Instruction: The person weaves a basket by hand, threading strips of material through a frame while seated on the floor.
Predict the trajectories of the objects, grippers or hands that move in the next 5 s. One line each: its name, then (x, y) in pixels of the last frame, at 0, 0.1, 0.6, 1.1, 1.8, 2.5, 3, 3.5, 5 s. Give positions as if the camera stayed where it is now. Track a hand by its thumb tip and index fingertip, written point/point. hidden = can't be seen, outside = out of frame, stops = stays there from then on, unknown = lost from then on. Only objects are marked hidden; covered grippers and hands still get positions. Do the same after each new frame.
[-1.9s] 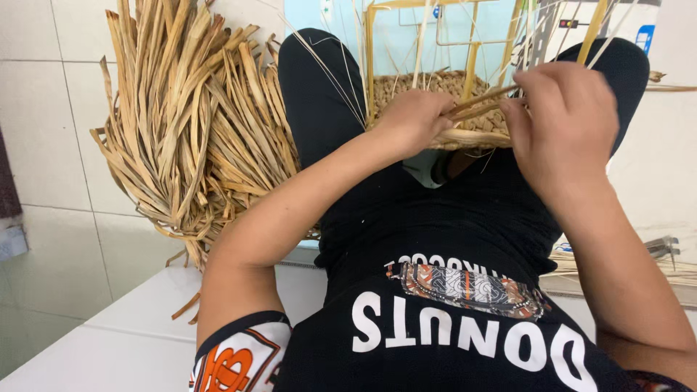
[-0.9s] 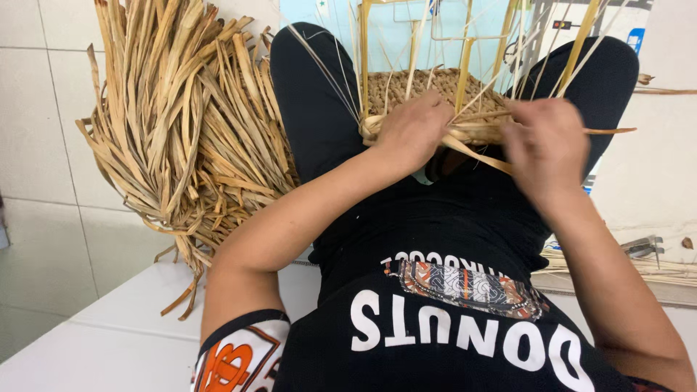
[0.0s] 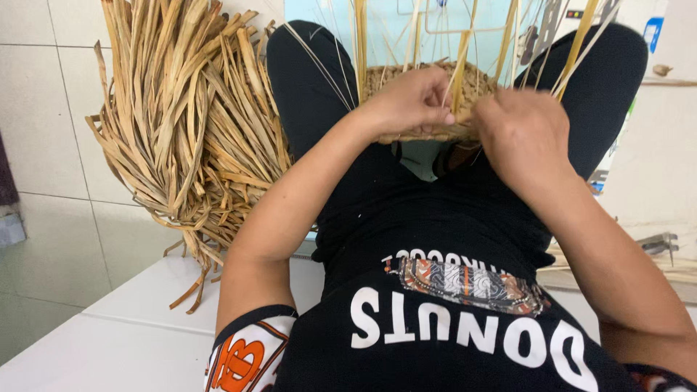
left hand: (448, 114)/(438, 109) (457, 116)/(449, 113) (456, 114)/(453, 106) (450, 107)/(444, 111) (449, 109)/(443, 112) (447, 90)/(439, 92) (445, 114)/(442, 109) (470, 104)/(459, 117) (471, 125)/(472, 118)
right hand: (471, 119)/(482, 122) (479, 114)/(479, 106) (479, 102)/(474, 106) (470, 74)/(480, 46) (525, 111)/(547, 109) (533, 127)/(546, 130) (595, 141)/(602, 147) (627, 150)/(600, 159) (519, 142)/(520, 121)

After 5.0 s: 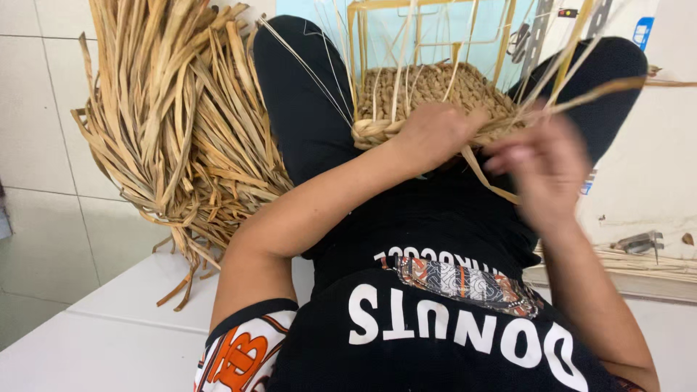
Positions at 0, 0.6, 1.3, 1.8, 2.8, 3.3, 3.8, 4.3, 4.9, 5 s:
partly woven basket with yellow frame: (444, 81) (444, 84) (451, 86) (452, 87) (445, 86) (462, 88) (455, 85) (452, 79) (444, 82) (443, 81)
left hand: (469, 129)/(471, 122) (467, 144)/(464, 137) (460, 150)/(465, 143) (458, 153)/(462, 144) (464, 127)/(460, 132) (444, 92)/(444, 100) (257, 142)/(264, 145) (163, 96)/(143, 80) (196, 61)/(193, 69) (186, 58)/(185, 63)
right hand: (518, 146)/(520, 125) (486, 126)/(485, 105) (481, 147)/(478, 132) (473, 158)/(470, 145) (472, 135)/(487, 129) (531, 144)/(541, 150) (526, 140)/(539, 137) (503, 143)/(512, 136) (459, 143)/(460, 139) (448, 142)/(449, 142)

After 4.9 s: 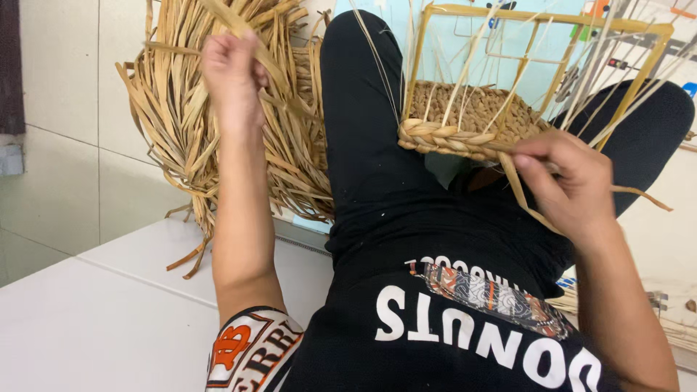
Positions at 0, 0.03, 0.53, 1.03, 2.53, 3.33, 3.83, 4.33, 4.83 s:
long wide dried fiber strip: (272, 74) (276, 72) (584, 194) (632, 186) (644, 229) (617, 212) (575, 244) (573, 239) outside
left hand: (261, 37)/(257, 44) (257, 31)/(254, 36) (372, 60)/(372, 59) (498, 142)/(501, 131) (515, 133)/(519, 120) (514, 150)/(509, 146) (510, 144)/(508, 145) (528, 137)/(523, 128) (534, 153)/(525, 150)
right hand: (511, 157)/(512, 153) (502, 154)/(501, 154) (596, 172)/(586, 170) (593, 176)/(630, 141) (531, 164)/(536, 155) (520, 141)/(518, 136) (592, 165)/(601, 138) (558, 166)/(567, 164) (589, 150)/(611, 141)

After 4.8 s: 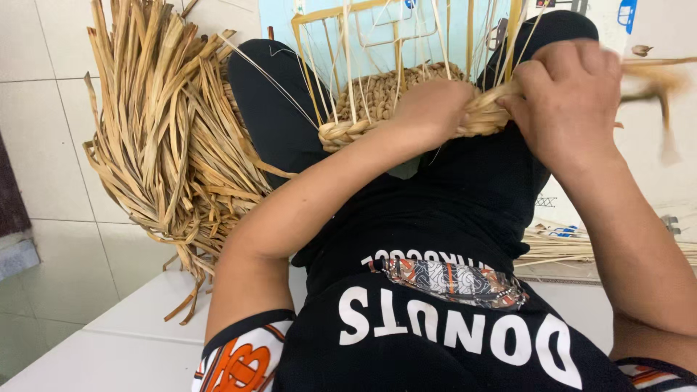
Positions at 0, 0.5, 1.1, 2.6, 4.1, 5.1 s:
long wide dried fiber strip: (637, 71) (561, 54) (602, 86) (593, 36) (528, 124) (550, 19)
left hand: (469, 116)/(461, 115) (457, 127)/(454, 115) (473, 105)/(472, 100) (488, 102)/(476, 101) (480, 100)/(478, 94) (489, 103)/(490, 88)
right hand: (508, 102)/(523, 89) (476, 126)/(472, 112) (527, 115)/(508, 121) (515, 103)/(523, 92) (506, 136)/(517, 116) (526, 54)/(527, 51)

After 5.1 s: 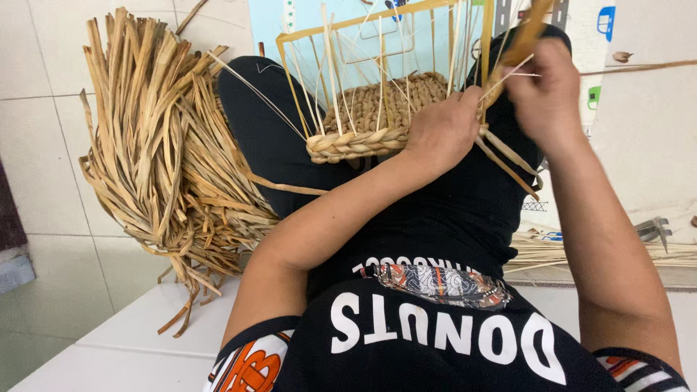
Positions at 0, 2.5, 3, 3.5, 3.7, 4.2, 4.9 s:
long wide dried fiber strip: (529, 30) (487, 22) (508, 27) (444, 150) (424, 188) (470, 46) (620, 106)
left hand: (476, 112)/(476, 98) (478, 116)/(476, 117) (476, 115)/(471, 118) (481, 112)/(480, 106) (478, 106)/(478, 110) (474, 114)/(474, 114) (482, 102)/(473, 100)
right hand: (509, 64)/(510, 62) (505, 55)/(505, 48) (515, 4)/outside unknown

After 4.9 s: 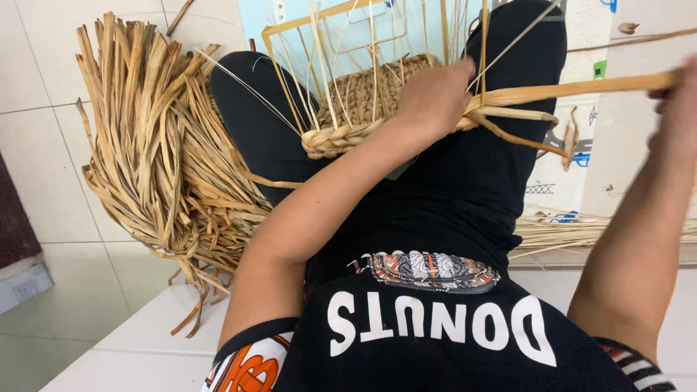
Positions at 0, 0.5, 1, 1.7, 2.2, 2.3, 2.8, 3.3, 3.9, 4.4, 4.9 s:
partly woven basket with yellow frame: (381, 78) (375, 79) (371, 75) (442, 84) (460, 73) (454, 53) (444, 57) (453, 57) (458, 58) (458, 64) (451, 63)
long wide dried fiber strip: (621, 85) (640, 85) (581, 148) (501, 198) (461, 179) (446, 172) (430, 177) (430, 193) (448, 189) (445, 196) (444, 197)
left hand: (472, 93)/(463, 92) (505, 80)/(506, 79) (478, 117)/(480, 105) (317, 196)/(305, 190) (304, 149)/(304, 140) (294, 129)/(293, 125) (308, 121)/(307, 110) (320, 133)/(316, 127) (348, 112)/(342, 104) (346, 109)/(339, 108) (347, 110)/(347, 101)
right hand: (642, 80)/(638, 88) (638, 97)/(620, 103) (508, 109)/(514, 109) outside/(672, 12) (665, 39)/(656, 47) (652, 39)/(648, 54) (617, 60)/(637, 41) (342, 110)/(333, 93) (382, 129)/(392, 56) (372, 116)/(371, 107) (485, 129)/(505, 95)

